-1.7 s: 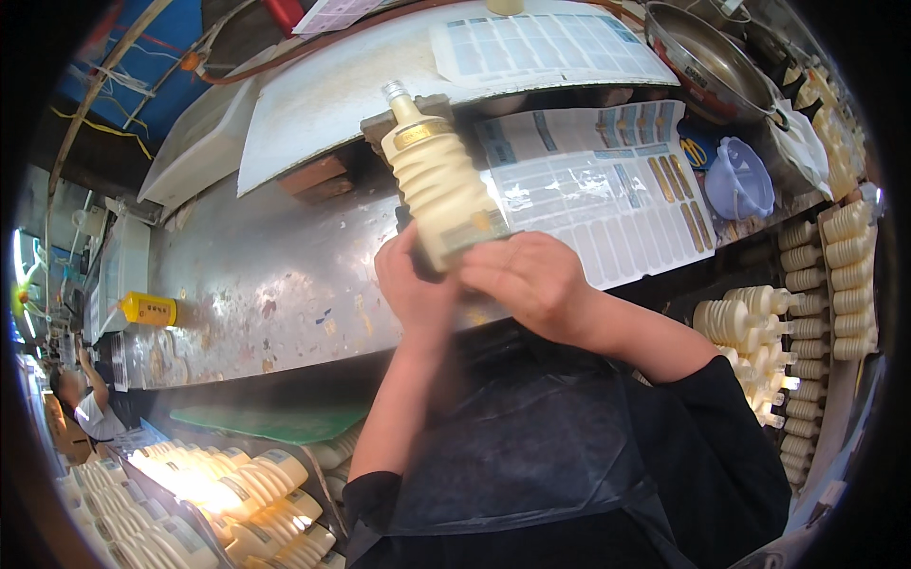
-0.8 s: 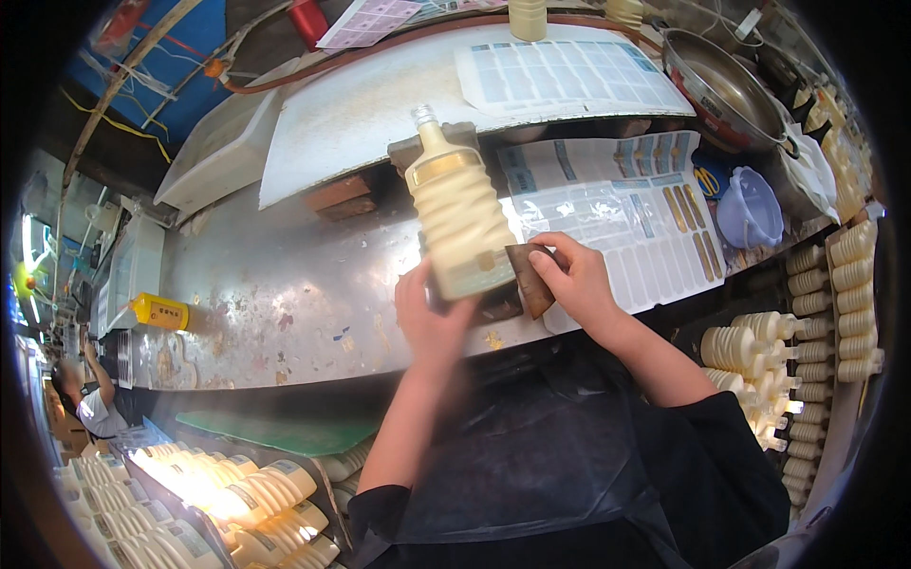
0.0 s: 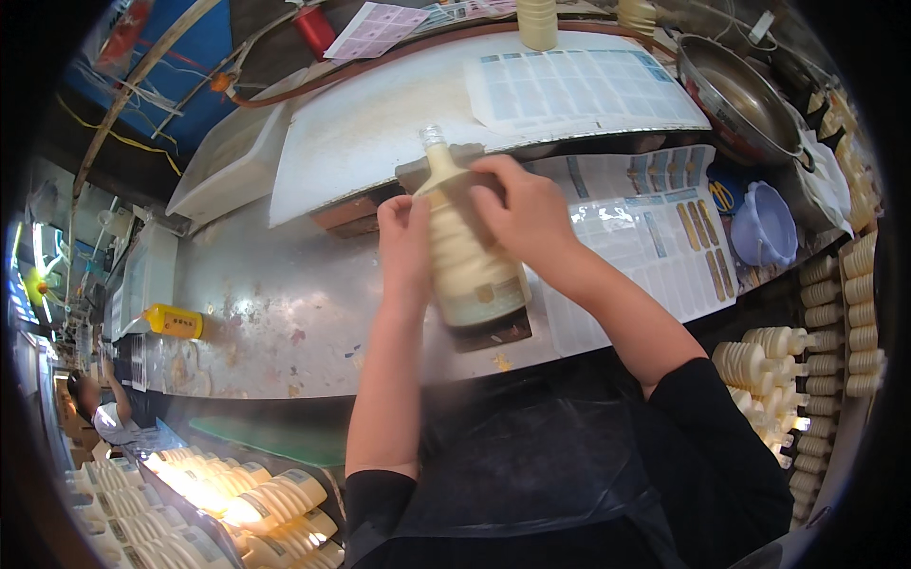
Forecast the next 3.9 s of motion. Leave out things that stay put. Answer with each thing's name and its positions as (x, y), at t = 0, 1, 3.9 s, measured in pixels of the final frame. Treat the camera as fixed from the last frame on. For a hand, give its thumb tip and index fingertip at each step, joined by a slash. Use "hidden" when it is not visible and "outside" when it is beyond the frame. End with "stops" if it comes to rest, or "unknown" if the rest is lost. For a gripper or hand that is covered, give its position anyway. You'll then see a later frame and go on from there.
cream ribbed bottle: (468, 245) (454, 286) hidden
flat brown scraper: (477, 199) (497, 202) (575, 85)
left hand: (415, 194)/(416, 197) (414, 223)/(419, 220) unknown
right hand: (480, 189)/(482, 166) (503, 180)/(490, 159) (557, 50)/(555, 56)

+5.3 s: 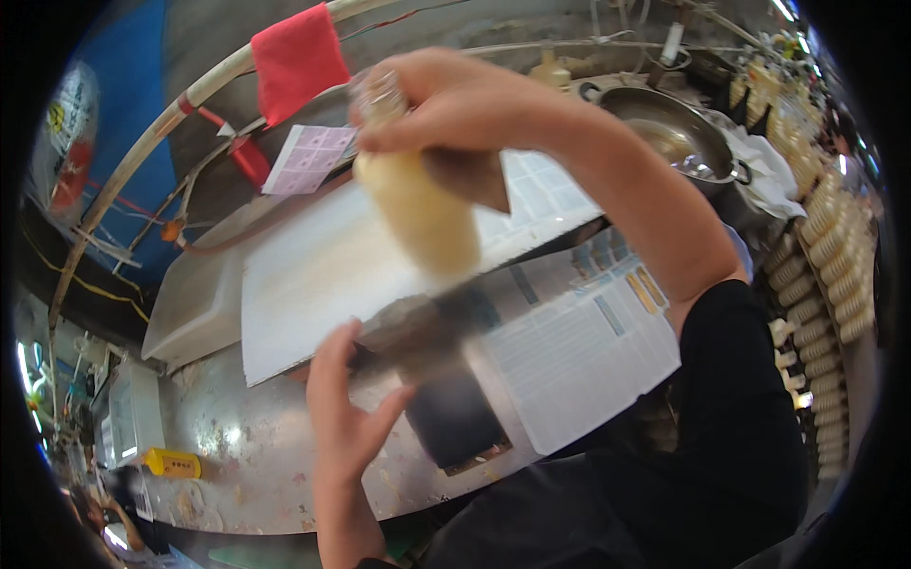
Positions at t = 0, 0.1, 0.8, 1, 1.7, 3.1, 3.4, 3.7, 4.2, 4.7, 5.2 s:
cream ribbed bottle: (417, 202) (405, 308) (428, 384) stops
flat brown scraper: (473, 176) (458, 248) (605, 367) (666, 304) hidden hidden hidden (639, 400) (624, 450) hidden hidden
long blue-grey label strip: hidden hidden hidden (607, 316) (607, 316) (607, 316) (607, 316) (607, 316) (600, 366) (599, 368) (607, 379)
gold label strip: hidden hidden (639, 292) (639, 292) (639, 292) (637, 323) (631, 334) (626, 326) (629, 340) stops
left hand: (405, 388)/(357, 326) (429, 387)/(333, 304) (424, 404)/(371, 370) (428, 412)/(373, 373) (430, 426)/(371, 390) (442, 409)/(379, 376) (443, 406)/(382, 373) (430, 407)/(375, 376) (426, 408)/(371, 378) (449, 428)/(418, 407) (539, 431)/(548, 429)
right hand: (357, 150)/(377, 136) (318, 237)/(348, 247) (583, 323)/(580, 307) (654, 250)/(651, 234) (657, 146)/(661, 150) (648, 362)/(639, 345) (642, 375)/(633, 358) (631, 359)/(623, 343) (609, 408)/(597, 385) (617, 387)/(603, 369) (609, 422)/(607, 400)

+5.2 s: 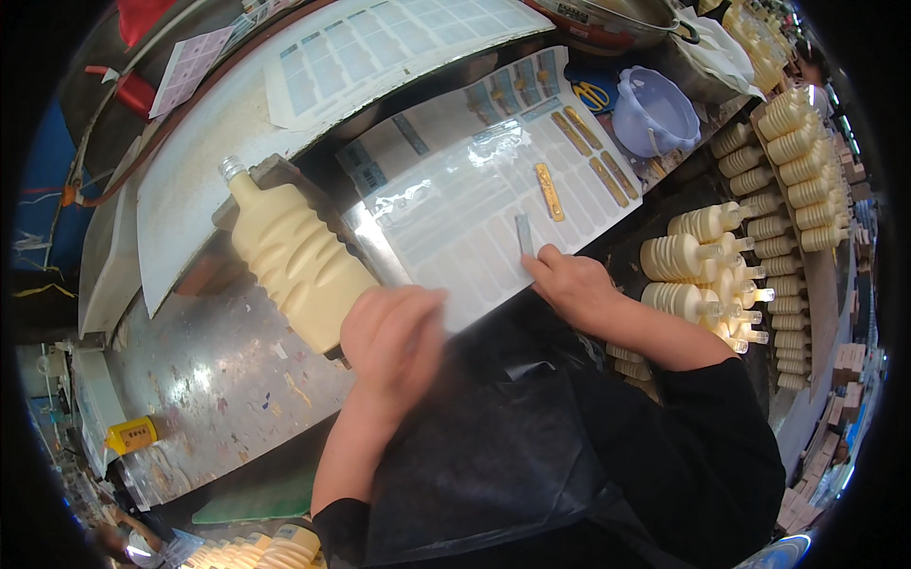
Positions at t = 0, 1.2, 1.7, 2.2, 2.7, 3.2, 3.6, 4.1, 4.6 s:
flat brown scraper: hidden (453, 319) (392, 313) (367, 233) (370, 227) (369, 221) (373, 219) (379, 224) (377, 241)
long blue-grey label strip: (524, 236) (335, 301) (276, 297) (267, 226) (272, 226) (270, 227) (276, 225) stops
left hand: (429, 300)/(436, 295) (311, 292)/(315, 278) (274, 290)/(271, 276) (260, 248)/(261, 252) (249, 235)/(256, 226) (246, 236)/(254, 225) (262, 237)/(256, 222) (254, 243)/(254, 224) (260, 244)/(257, 225)
right hand: (536, 291)/(530, 264) (363, 285)/(362, 293) (307, 289)/(304, 281) (296, 196)/(311, 197) (301, 198)/(315, 200) (299, 196)/(317, 195) (304, 197)/(323, 194) (308, 181)/(317, 189) (300, 203)/(311, 194)

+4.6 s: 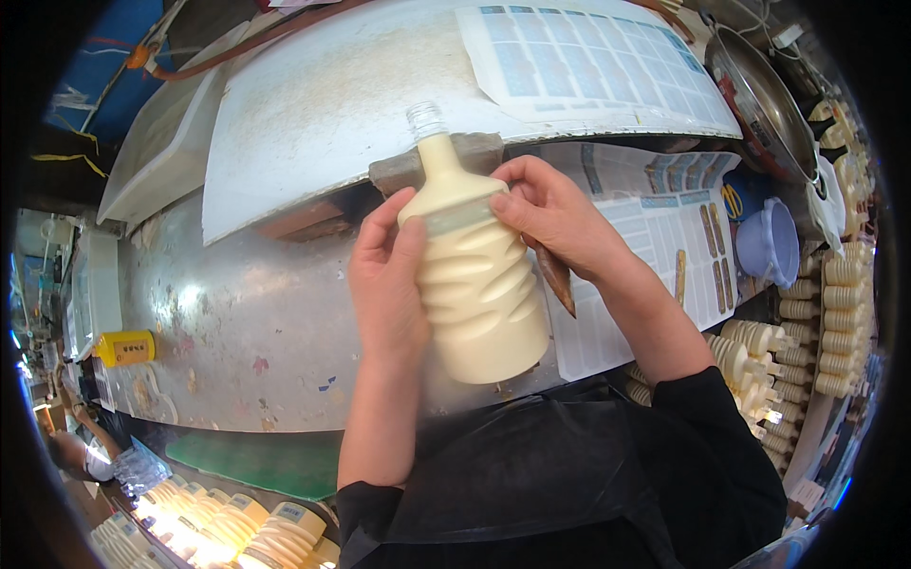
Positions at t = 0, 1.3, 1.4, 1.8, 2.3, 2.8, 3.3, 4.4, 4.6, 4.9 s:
cream ribbed bottle: (471, 267) (464, 271) (466, 272) (470, 269) (479, 264) (490, 262) (489, 262) (489, 262) (481, 261) (470, 268)
flat brown scraper: (557, 277) (556, 274) (557, 274) (577, 287) (565, 322) (556, 292) (546, 292) (561, 325) (561, 327) (562, 314)
left hand: (416, 222)/(409, 193) (423, 227)/(414, 199) (418, 228)/(412, 200) (473, 270)/(411, 221) (451, 273)/(432, 215) (429, 231)/(399, 199) (429, 223)/(404, 199) (477, 274)/(425, 220) (478, 276)/(425, 221) (490, 276)/(422, 218)
right hand: (487, 198)/(489, 187) (501, 194)/(498, 182) (503, 190)/(497, 180) (530, 216)/(500, 210) (525, 230)/(498, 205) (499, 206)/(493, 183) (489, 208)/(493, 187) (534, 234)/(510, 200) stops

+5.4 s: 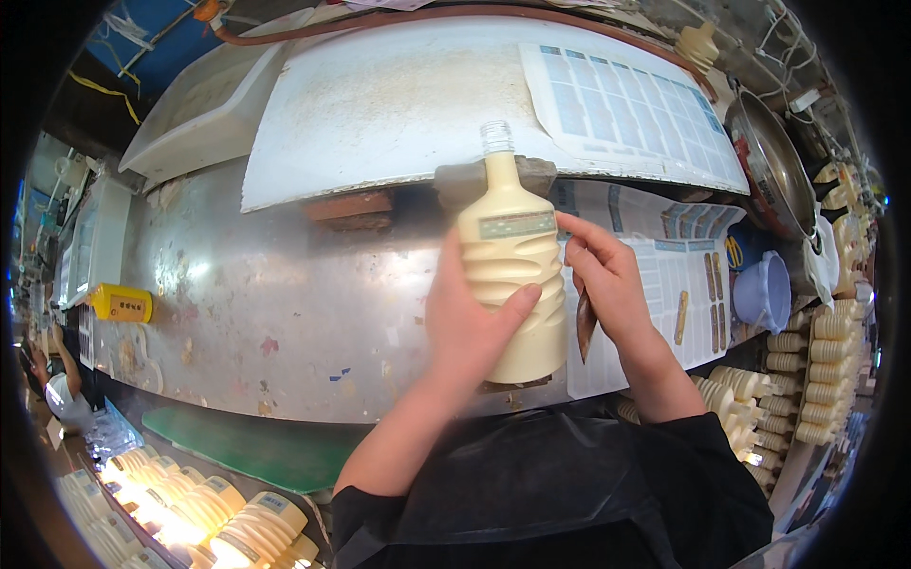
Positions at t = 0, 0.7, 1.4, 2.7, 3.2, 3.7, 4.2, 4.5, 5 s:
cream ribbed bottle: (512, 277) (505, 278) (507, 279) (510, 259) (515, 279) (511, 297) (507, 287) (512, 279) (511, 277)
flat brown scraper: (585, 323) (571, 300) (574, 298) hidden (530, 179) (475, 158) (501, 172) (558, 174) (552, 176)
long blue-grey label strip: (515, 225) (500, 228) (505, 228) (516, 224) (505, 228) (498, 228) (491, 229) (510, 226) (498, 229)
left hand: (528, 282)/(471, 223) (457, 225)/(450, 208) (462, 220)/(457, 207) (405, 231)/(460, 208) (472, 231)/(462, 210) (447, 222)/(473, 209) (456, 219)/(467, 211) (477, 218)/(468, 211) (483, 253)/(448, 209)
right hand: (571, 244)/(555, 218) (537, 212)/(521, 209) (539, 213)/(523, 207) (478, 292)/(450, 270) (542, 183)/(543, 139) (489, 195)/(491, 143) (514, 186)/(515, 138) (569, 181)/(572, 141) (560, 185)/(566, 142)

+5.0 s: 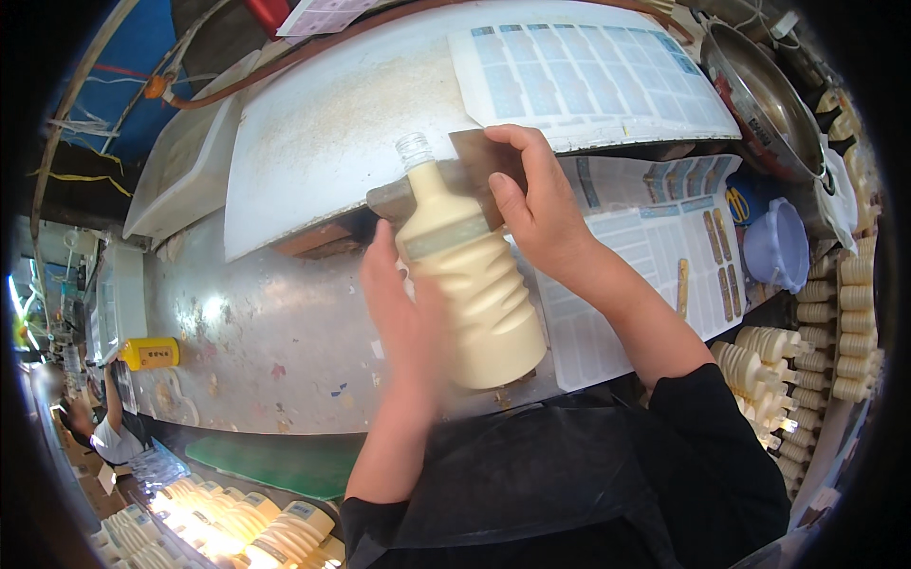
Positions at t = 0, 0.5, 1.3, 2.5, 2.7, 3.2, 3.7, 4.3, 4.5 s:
flat brown scraper: (485, 171) (481, 173) (490, 171) (655, 253) (634, 264) (580, 289) (594, 337) (610, 409) hidden
long blue-grey label strip: (446, 236) (447, 234) (447, 228) (424, 232) (423, 232) (433, 229) (439, 220) stops
short blue label: hidden hidden hidden hidden hidden hidden (575, 317) (564, 351) (494, 346)
left hand: (430, 265)/(394, 226) (481, 299)/(394, 238) (478, 292)/(394, 230) (455, 336)/(398, 279) (454, 336)/(396, 282) (461, 335)/(402, 282) (471, 325)/(409, 274) (458, 339)/(421, 295) (457, 340)/(419, 292)
right hand: (496, 178)/(493, 131) (496, 178)/(492, 133) (507, 181)/(504, 132) (660, 200)/(658, 200) (661, 183)/(657, 168) (567, 247)/(550, 226) (601, 355)/(588, 324) (583, 361)/(577, 352) (522, 372)/(519, 363)

